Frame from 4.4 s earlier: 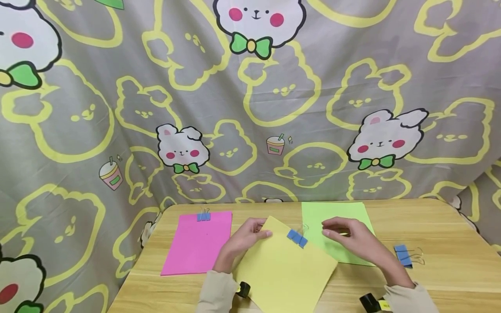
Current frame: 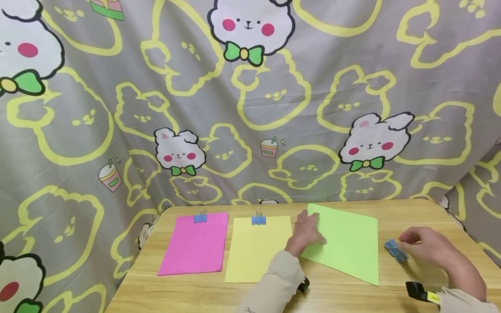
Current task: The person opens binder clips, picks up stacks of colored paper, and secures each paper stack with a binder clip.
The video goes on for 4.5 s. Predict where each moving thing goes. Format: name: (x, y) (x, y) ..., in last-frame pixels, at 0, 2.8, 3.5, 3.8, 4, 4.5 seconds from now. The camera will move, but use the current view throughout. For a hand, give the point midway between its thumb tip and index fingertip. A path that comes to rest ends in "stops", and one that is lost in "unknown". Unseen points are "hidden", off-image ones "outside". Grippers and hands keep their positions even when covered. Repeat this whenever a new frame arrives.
green paper stack: (343, 241) (343, 241) (332, 213) (301, 211) (290, 213) (280, 216)
blue binder clip: (396, 251) (396, 251) (396, 253) (387, 240) (383, 234) (380, 230)
left hand: (325, 230) (322, 234) (308, 212) (282, 212) (272, 214) (264, 220)
right hand: (402, 245) (404, 248) (400, 246) (396, 235) (394, 231) (392, 229)

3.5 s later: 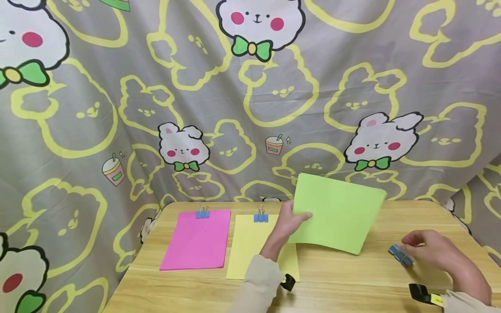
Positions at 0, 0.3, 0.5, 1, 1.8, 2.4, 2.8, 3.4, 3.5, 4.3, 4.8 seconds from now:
green paper stack: (337, 212) (306, 210) (294, 211) (284, 214) (284, 215) (283, 212) (281, 212) (282, 215) stops
blue binder clip: (401, 255) (392, 241) (387, 235) (385, 231) (387, 229) (389, 234) (387, 232) (387, 233) (387, 234) (376, 226) (365, 223)
left hand: (313, 210) (286, 210) (275, 212) (267, 218) (268, 221) (268, 219) stops
right hand: (404, 247) (400, 236) (398, 232) (397, 231) (401, 226) (402, 230) (400, 230) (398, 230) (398, 230) (390, 222) (377, 219)

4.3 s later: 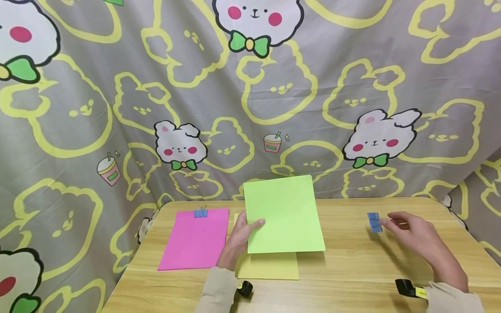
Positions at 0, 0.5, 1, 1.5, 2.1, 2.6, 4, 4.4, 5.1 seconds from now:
green paper stack: (283, 215) (282, 215) (283, 215) (284, 215) (288, 216) (291, 217) (295, 219) (295, 218) (309, 235)
blue binder clip: (375, 223) (364, 220) (357, 212) (348, 213) (339, 213) (337, 215) (329, 216) (328, 216) (338, 219)
left hand: (265, 216) (265, 214) (265, 214) (267, 215) (270, 215) (273, 217) stops
right hand: (389, 218) (376, 216) (370, 209) (362, 209) (353, 211) (350, 212) (341, 213) (341, 213) (349, 210)

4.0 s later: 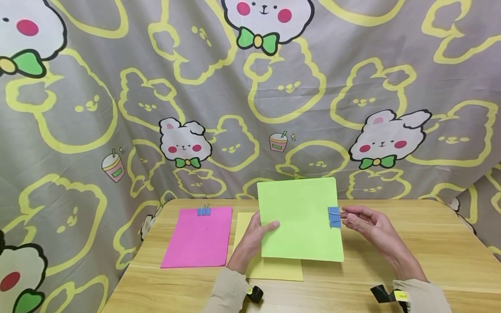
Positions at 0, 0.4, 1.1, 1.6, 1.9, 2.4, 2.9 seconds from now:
green paper stack: (300, 219) (300, 219) (314, 237) (330, 249) (334, 251) (351, 257) hidden
blue binder clip: (335, 217) (334, 217) (344, 221) (352, 224) (354, 226) (365, 226) hidden
left hand: (281, 217) (280, 218) (281, 219) (292, 235) (298, 240) (318, 255) unknown
right hand: (347, 215) (347, 215) (355, 211) (362, 212) (364, 214) (369, 215) unknown

